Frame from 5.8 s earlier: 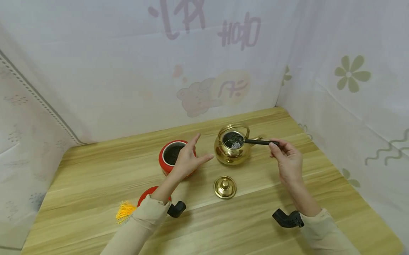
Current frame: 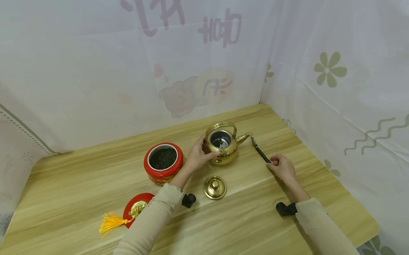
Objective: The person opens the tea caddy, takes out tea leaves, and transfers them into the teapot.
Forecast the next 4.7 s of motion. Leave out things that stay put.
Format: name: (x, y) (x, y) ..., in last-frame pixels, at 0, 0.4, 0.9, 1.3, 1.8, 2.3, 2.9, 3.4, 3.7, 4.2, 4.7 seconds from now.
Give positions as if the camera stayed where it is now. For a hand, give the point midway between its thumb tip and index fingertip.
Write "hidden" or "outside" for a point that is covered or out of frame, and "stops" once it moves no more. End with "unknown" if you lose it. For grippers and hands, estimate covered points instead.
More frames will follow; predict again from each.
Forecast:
gold teapot lid: (215, 188) (215, 188) (215, 188) (214, 187) (214, 187) (216, 186) (226, 173) (228, 147) (223, 143) (220, 139) (220, 138)
right hand: (265, 162) (253, 156) (218, 180) (210, 187) (209, 188) (211, 187) (223, 171) (225, 146) (221, 140) (217, 136) (216, 134)

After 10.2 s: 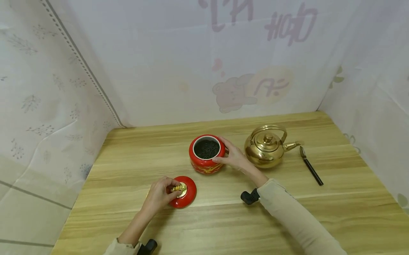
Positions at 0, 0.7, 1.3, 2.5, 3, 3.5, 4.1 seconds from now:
red tea caddy lid with yellow tassel: (181, 192) (180, 185) (192, 151) (208, 147) stops
left hand: (175, 192) (173, 184) (183, 149) (201, 142) stops

